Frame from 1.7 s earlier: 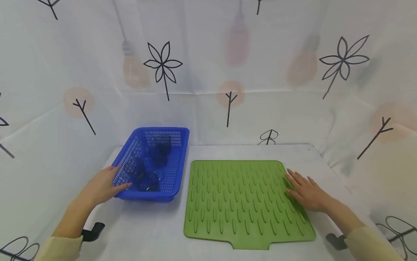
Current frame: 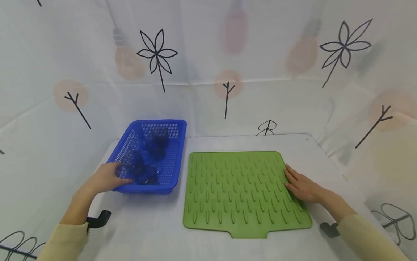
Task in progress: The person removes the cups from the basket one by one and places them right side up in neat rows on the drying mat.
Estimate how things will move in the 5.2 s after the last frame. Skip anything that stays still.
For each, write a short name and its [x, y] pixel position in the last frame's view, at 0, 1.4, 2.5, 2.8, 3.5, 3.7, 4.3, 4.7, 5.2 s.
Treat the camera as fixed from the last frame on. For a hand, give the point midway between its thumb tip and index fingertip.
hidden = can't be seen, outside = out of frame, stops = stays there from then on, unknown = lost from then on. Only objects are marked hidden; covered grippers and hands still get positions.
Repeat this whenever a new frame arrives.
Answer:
light blue glass cup: [124, 173] [128, 160] [166, 150] [178, 148] [192, 148] [197, 148] [218, 151] [230, 153] [246, 154]
left hand: [132, 174] [131, 153] [174, 144] [185, 143] [200, 144] [205, 144] [227, 147] [239, 149] [255, 149]

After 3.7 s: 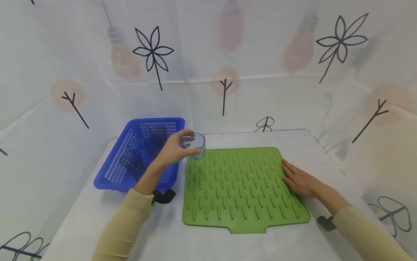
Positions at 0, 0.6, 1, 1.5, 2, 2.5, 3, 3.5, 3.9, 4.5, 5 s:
light blue glass cup: [195, 146] [216, 148] [227, 150] [244, 151] [257, 149] stops
left hand: [203, 142] [225, 144] [237, 146] [253, 146] [265, 144] [267, 143] [266, 143] [260, 145] [250, 146] [218, 152] [182, 155]

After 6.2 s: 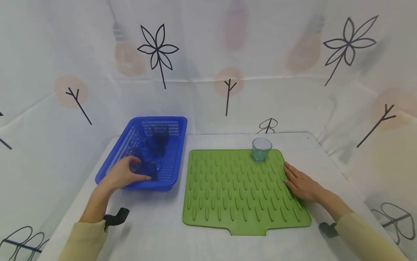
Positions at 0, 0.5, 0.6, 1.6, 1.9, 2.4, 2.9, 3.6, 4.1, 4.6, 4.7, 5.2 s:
smoky gray glass cup: [146, 171] [146, 171] [146, 170] [145, 167] [144, 164] [145, 157] [161, 147] [186, 142] [203, 144] [220, 145] [222, 145] [234, 146]
left hand: [150, 171] [151, 173] [152, 173] [152, 165] [151, 161] [153, 153] [165, 143] [192, 139] [209, 140] [224, 141] [227, 141] [240, 142]

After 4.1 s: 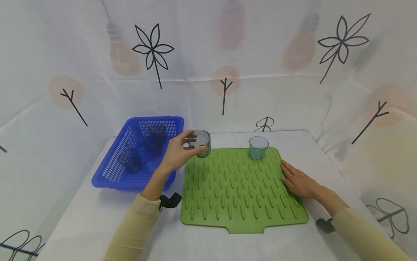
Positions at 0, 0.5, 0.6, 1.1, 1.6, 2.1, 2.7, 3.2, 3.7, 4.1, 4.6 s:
smoky gray glass cup: [200, 144] [216, 144] [219, 144] [231, 145] stops
left hand: [206, 139] [221, 140] [223, 140] [236, 141] [239, 141] [239, 142] [240, 143] [237, 142] [237, 144] [232, 146] [201, 149]

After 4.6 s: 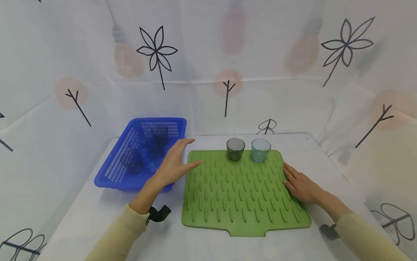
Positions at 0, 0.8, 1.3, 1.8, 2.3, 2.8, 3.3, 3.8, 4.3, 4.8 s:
smoky gray glass cup: [132, 160] [132, 160] [131, 158] [132, 160] [132, 160] [131, 158] [127, 153] [128, 144] [142, 140] [168, 141]
left hand: [204, 151] [143, 154] [135, 155] [133, 156] [133, 157] [133, 156] [132, 150] [131, 141] [146, 136] [174, 137]

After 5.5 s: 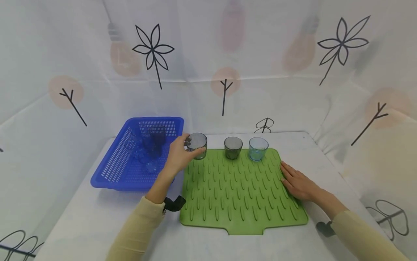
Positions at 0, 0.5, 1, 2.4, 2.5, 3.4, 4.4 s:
smoky gray glass cup: [197, 146] [202, 148] [206, 147] stops
left hand: [203, 141] [208, 144] [211, 143] stops

